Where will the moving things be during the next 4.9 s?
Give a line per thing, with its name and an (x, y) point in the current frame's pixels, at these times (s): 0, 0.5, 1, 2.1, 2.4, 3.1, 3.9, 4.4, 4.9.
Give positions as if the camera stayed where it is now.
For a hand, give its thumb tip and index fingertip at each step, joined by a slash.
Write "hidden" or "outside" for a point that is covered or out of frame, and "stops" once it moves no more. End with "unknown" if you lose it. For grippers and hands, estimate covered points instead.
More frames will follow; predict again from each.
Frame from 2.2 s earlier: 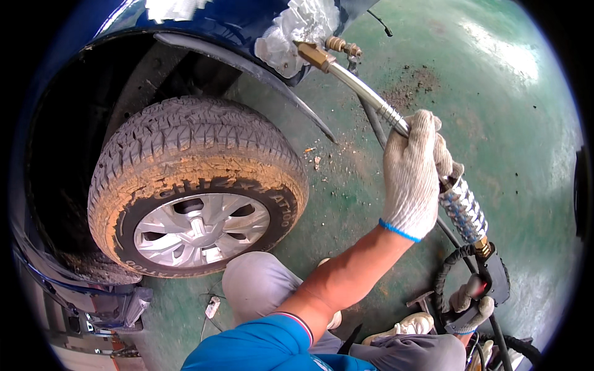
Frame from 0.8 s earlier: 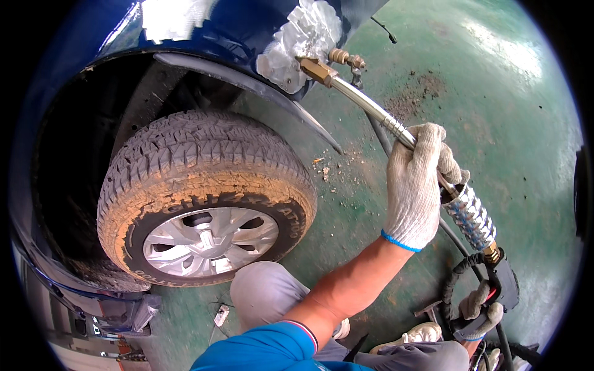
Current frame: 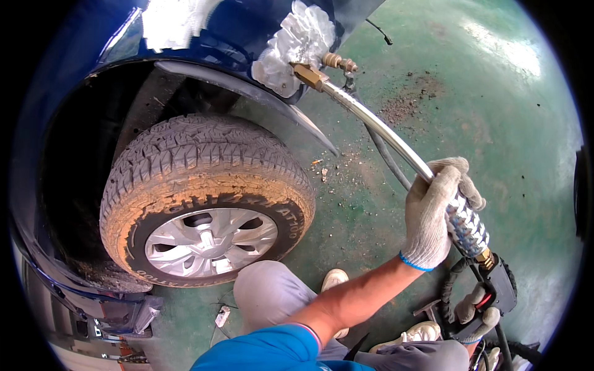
slide-hammer dent puller welding gun: (457, 209) (452, 216) (447, 213) (443, 217) (444, 216) (439, 218) (443, 237) (442, 221) (445, 213)
left hand: (453, 166)/(462, 160) (379, 120)/(414, 169) (413, 126)/(435, 143) (409, 148)/(419, 144) (437, 173)/(441, 167) (431, 178)/(434, 164) (385, 142)/(411, 186) (399, 136)/(421, 155) (433, 158)/(440, 162)
right hand: (491, 310)/(478, 295) (497, 315)/(485, 301) (472, 319)/(467, 303) (475, 317)/(469, 303) unknown

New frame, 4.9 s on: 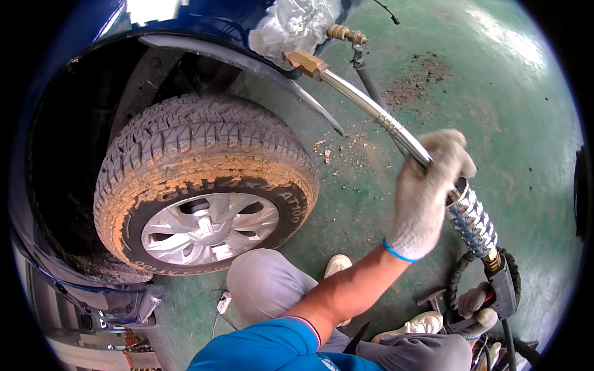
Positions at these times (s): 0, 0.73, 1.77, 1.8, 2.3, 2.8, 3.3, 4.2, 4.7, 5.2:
slide-hammer dent puller welding gun: (460, 202) (477, 228) (457, 200) (457, 201) (460, 203) (464, 213) (461, 209) (457, 204) (447, 204) (431, 187)
left hand: (453, 141)/(459, 146) (507, 229)/(513, 218) (425, 107)/(444, 113) (426, 107)/(444, 114) (462, 149)/(471, 148) (491, 209)/(495, 200) (437, 118)/(457, 122) (431, 112)/(450, 117) (443, 139)/(452, 135) (401, 94)/(416, 97)
right hand: (481, 316)/(476, 300) (490, 329)/(486, 314) (482, 310)/(476, 296) (482, 310)/(476, 296) (488, 307)/(480, 282) (494, 324)/(486, 308) (484, 312)/(477, 294) (478, 313)/(470, 297) (476, 309)/(465, 297) (483, 313)/(472, 302)

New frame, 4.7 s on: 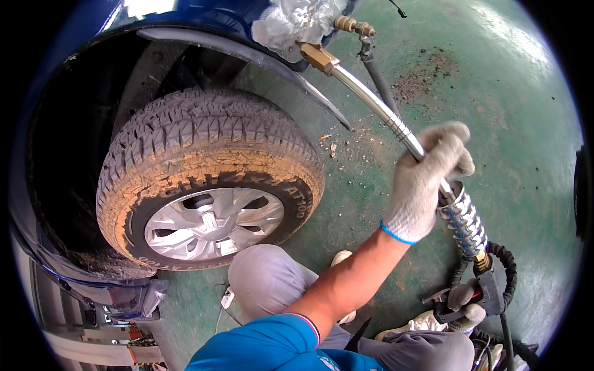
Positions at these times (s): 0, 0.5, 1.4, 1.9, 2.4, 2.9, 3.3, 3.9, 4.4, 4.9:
slide-hammer dent puller welding gun: (454, 202) (439, 185) (465, 207) (483, 238) (401, 297) (354, 301) (353, 299) (350, 286) (364, 289) (361, 288)
left hand: (452, 137)/(461, 132) (410, 89)/(425, 92) (424, 105)/(455, 130) (440, 125)/(467, 146) (403, 163)/(426, 191) (367, 179)/(380, 208) (368, 173)/(384, 203) (382, 198)/(388, 217) (398, 219)/(392, 232) (371, 142)/(379, 178)
right hand: (480, 308)/(469, 296) (486, 313)/(476, 301) (490, 305)/(481, 294) (511, 326)/(500, 319) outside outside outside outside outside outside

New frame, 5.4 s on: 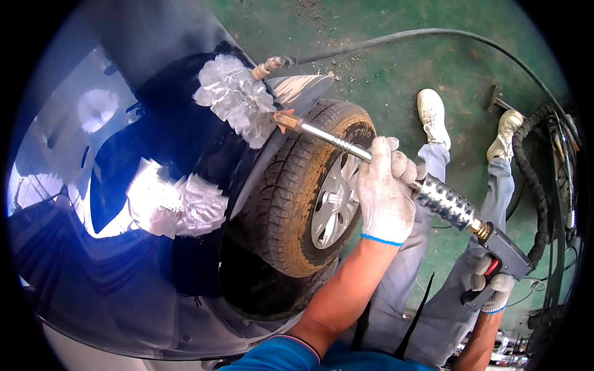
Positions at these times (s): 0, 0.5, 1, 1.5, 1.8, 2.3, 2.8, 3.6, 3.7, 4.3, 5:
slide-hammer dent puller welding gun: (429, 192) (427, 197) (429, 197) (428, 193) (404, 178) (430, 193) (432, 196) (427, 194) (427, 192) (432, 196) (434, 190)
left hand: (377, 140)/(394, 146) (374, 144)/(393, 149) (376, 144)/(395, 149) (417, 155)/(421, 154) (342, 119)/(361, 121) (376, 131)/(394, 145) (378, 139)/(397, 146) (375, 144)/(393, 147) (405, 154)/(412, 158) (423, 162)/(433, 154) (372, 128)/(394, 147)

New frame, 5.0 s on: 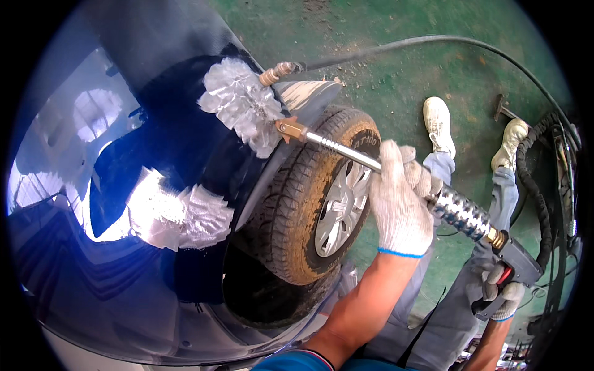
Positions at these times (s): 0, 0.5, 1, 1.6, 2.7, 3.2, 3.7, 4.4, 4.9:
slide-hammer dent puller welding gun: (445, 201) (440, 198) (441, 199) (443, 203) (422, 189) (443, 195) (442, 201) (443, 205) (444, 208)
left hand: (384, 138)/(406, 158) (379, 132)/(406, 145) (377, 136)/(406, 150) (378, 139)/(407, 152) (389, 128)/(397, 121) (412, 148)/(416, 142) (379, 131)/(406, 150) (382, 141)/(408, 150) (381, 143)/(405, 151)
right hand: (510, 290)/(494, 286) (503, 290)/(490, 278) (503, 289)/(489, 283) (501, 290)/(490, 281) (499, 294)/(489, 271) (500, 292)/(490, 278) (502, 289)/(489, 275) (501, 293)/(489, 283) (501, 292)/(489, 285)

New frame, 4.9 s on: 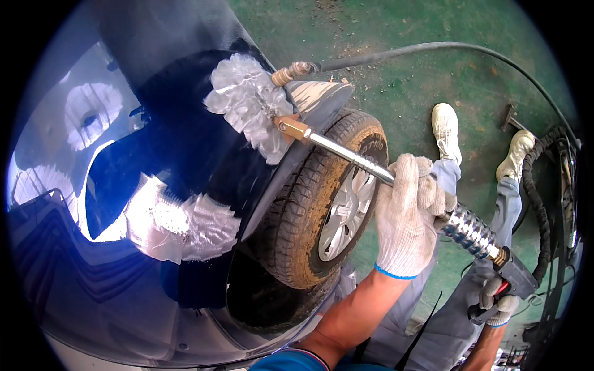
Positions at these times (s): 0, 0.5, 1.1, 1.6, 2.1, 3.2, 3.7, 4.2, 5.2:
slide-hammer dent puller welding gun: (457, 222) (441, 220) (458, 213) (455, 219) (469, 222) (433, 196) (464, 217) (470, 227) (459, 205)
left hand: (403, 155)/(426, 164) (432, 182)/(436, 173) (443, 172)/(448, 165) (397, 150)/(422, 178) (421, 152)/(441, 164) (389, 146)/(410, 144) (386, 146)/(419, 184) (409, 154)/(438, 174) (434, 161)/(455, 170)
right hand: (502, 305)/(491, 298) (495, 295)/(482, 276) (502, 305)/(491, 286) (501, 304)/(489, 289) (504, 304)/(495, 291) (505, 303)/(493, 286) (506, 303)/(494, 294) (511, 302)/(502, 288) (518, 295)/(503, 280)

